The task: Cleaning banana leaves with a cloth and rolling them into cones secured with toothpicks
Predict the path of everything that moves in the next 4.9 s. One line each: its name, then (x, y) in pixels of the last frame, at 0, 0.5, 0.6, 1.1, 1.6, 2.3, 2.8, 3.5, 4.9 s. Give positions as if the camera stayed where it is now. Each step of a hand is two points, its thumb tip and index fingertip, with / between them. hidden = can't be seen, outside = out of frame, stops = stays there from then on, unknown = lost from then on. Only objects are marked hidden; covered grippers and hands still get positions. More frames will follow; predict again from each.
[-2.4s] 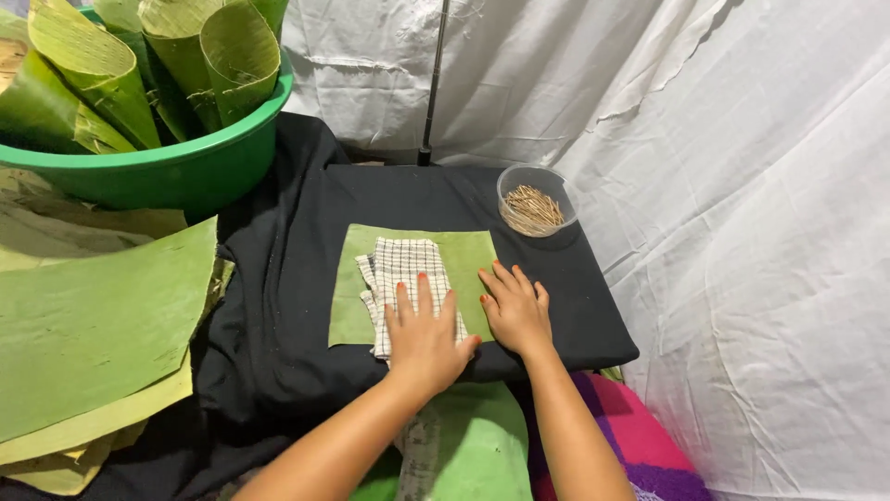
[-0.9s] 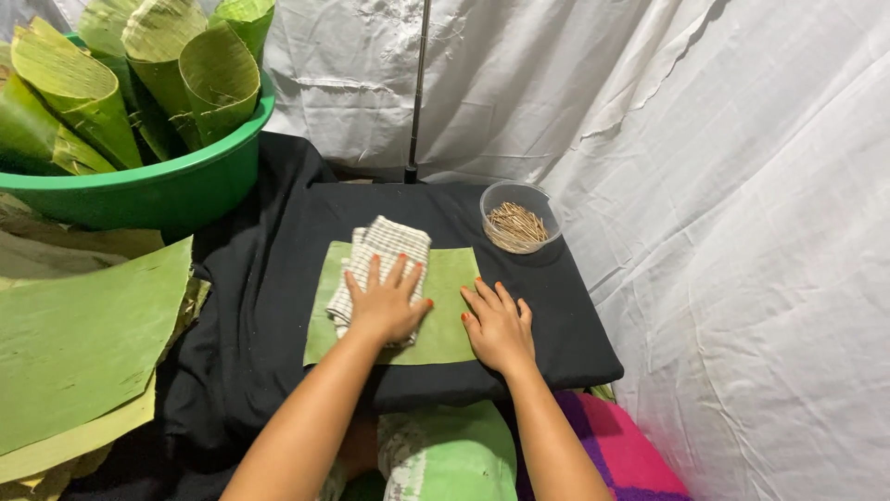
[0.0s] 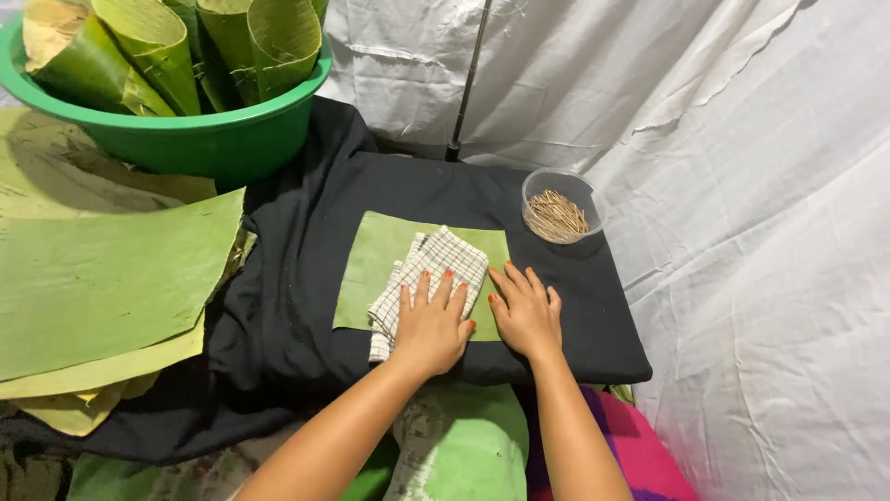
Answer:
white checkered cloth: (428, 285) (338, 257) (341, 255) (426, 251) (359, 238) (380, 277) (326, 255) (323, 240) (254, 266)
left hand: (471, 324)/(462, 290) (363, 272)/(362, 258) (367, 255)/(367, 248) (465, 277)/(449, 246) (377, 244)/(375, 239) (415, 307)/(401, 276) (334, 276)/(331, 251) (309, 234)/(313, 232) (352, 309)/(360, 284)

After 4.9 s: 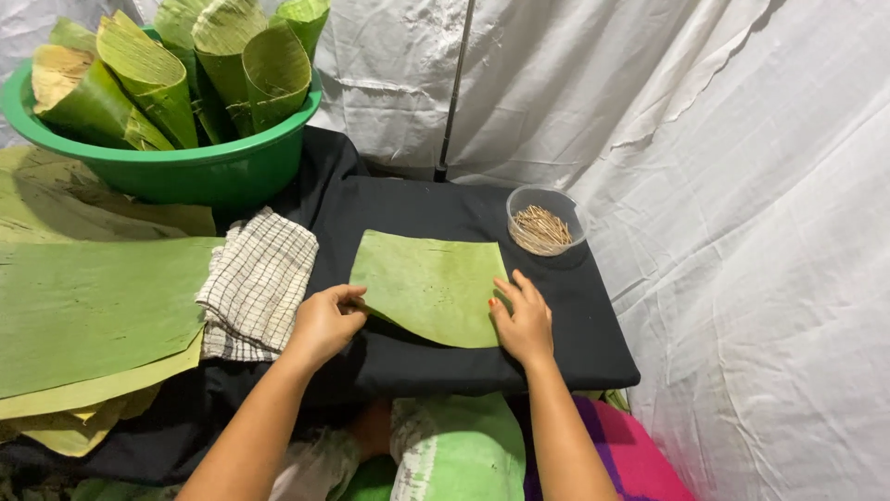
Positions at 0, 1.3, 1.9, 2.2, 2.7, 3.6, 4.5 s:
white checkered cloth: (256, 285) (256, 285) (256, 285) (256, 285) (256, 285) (270, 264) (280, 230)
rectangular banana leaf piece: (428, 285) (445, 274) (435, 287) (432, 281) stops
left hand: (358, 320)/(364, 296) (356, 226)/(364, 230) (361, 256)/(358, 225) (355, 254)/(358, 232) (353, 242)/(360, 236) (294, 345)/(289, 295) (269, 246)/(261, 242)
right hand: (495, 301)/(496, 282) (537, 214)/(537, 212) (505, 246)/(509, 243) (508, 257)/(502, 218) (487, 285)/(486, 266) stops

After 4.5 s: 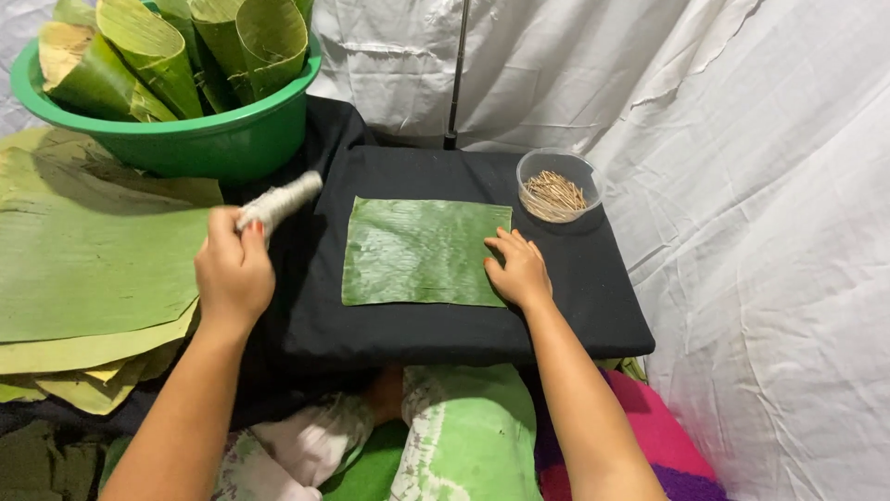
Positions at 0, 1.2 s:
white checkered cloth: (270, 209) (397, 243)
left hand: (256, 225)/(249, 221) (440, 272)/(432, 245)

